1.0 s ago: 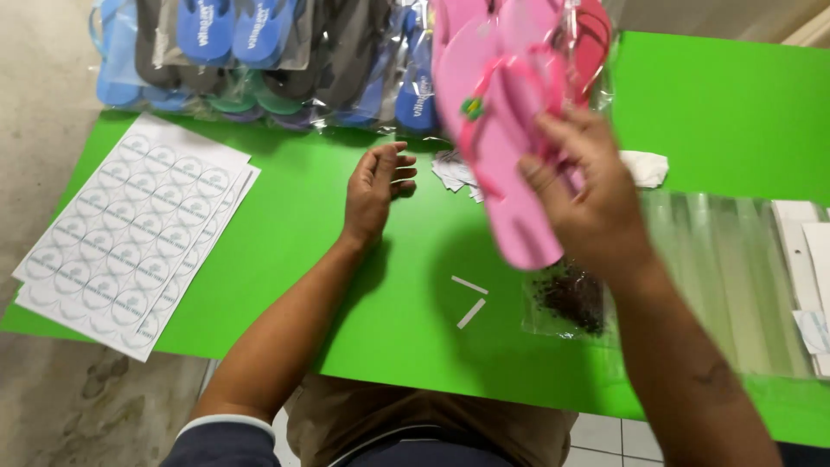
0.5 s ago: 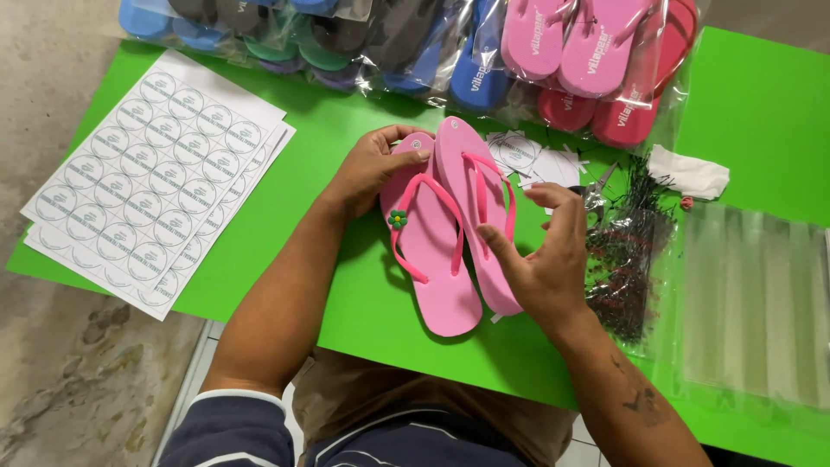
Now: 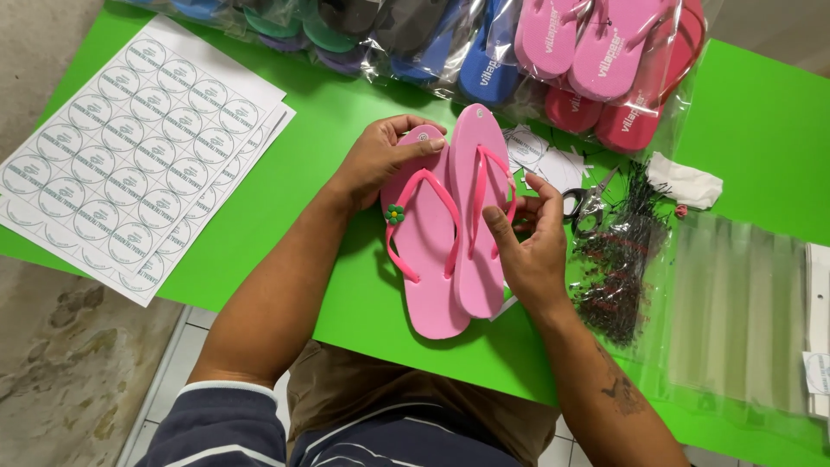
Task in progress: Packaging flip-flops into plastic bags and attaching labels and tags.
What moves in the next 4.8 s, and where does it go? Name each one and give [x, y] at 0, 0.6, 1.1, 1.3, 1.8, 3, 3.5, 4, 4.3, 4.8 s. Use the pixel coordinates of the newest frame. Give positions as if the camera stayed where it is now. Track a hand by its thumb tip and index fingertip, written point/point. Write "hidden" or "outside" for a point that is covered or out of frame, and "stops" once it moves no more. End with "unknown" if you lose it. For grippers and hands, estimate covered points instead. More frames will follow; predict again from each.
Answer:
pink flip-flop with green flower: [425, 236] [413, 247] [413, 241] [405, 243] [383, 231] [394, 237] [389, 226] [392, 225] stops
pink flip-flop with pale pink flower: [479, 211] [486, 226] [478, 226] [471, 229] [447, 221] [469, 212] stops
left hand: [443, 145]/[439, 134] [448, 162]/[445, 157] [443, 156]/[433, 151] [440, 164]/[427, 152] [406, 98]/[395, 91] [431, 194]/[447, 147] [376, 183]/[379, 125] [383, 177]/[396, 134] [387, 173]/[397, 127] [401, 206]/[403, 139]
right hand: [488, 209]/[530, 180] [509, 204]/[545, 174] [501, 209]/[535, 176] [489, 213]/[523, 178] [461, 220]/[486, 181] [443, 250]/[467, 185] [449, 249]/[477, 194] [449, 241]/[491, 185] [449, 248]/[484, 188] [449, 250]/[468, 207]

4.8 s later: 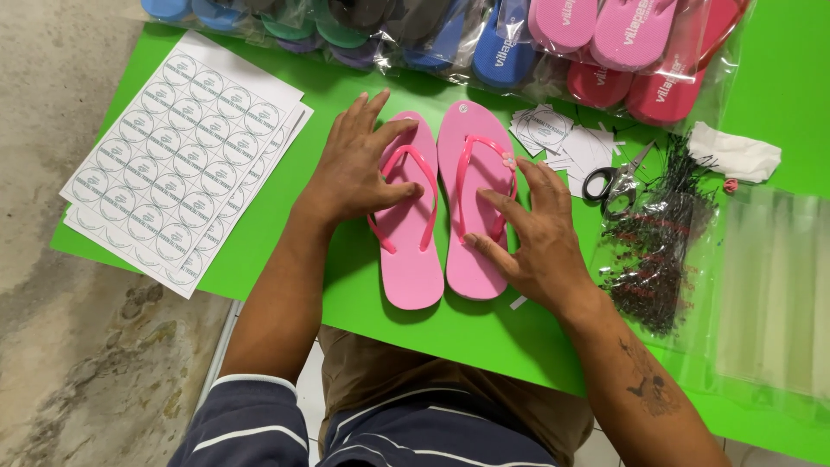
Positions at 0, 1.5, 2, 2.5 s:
pink flip-flop with green flower: [409, 211] [475, 209] stops
pink flip-flop with pale pink flower: [476, 200] [597, 199] stops
left hand: [416, 196]/[416, 128] [531, 129]/[550, 114] [625, 152]/[620, 155] [703, 153]/[696, 141]
right hand: [465, 238]/[483, 193] [707, 179]/[681, 168] [725, 182]/[703, 166] [746, 179]/[749, 132]

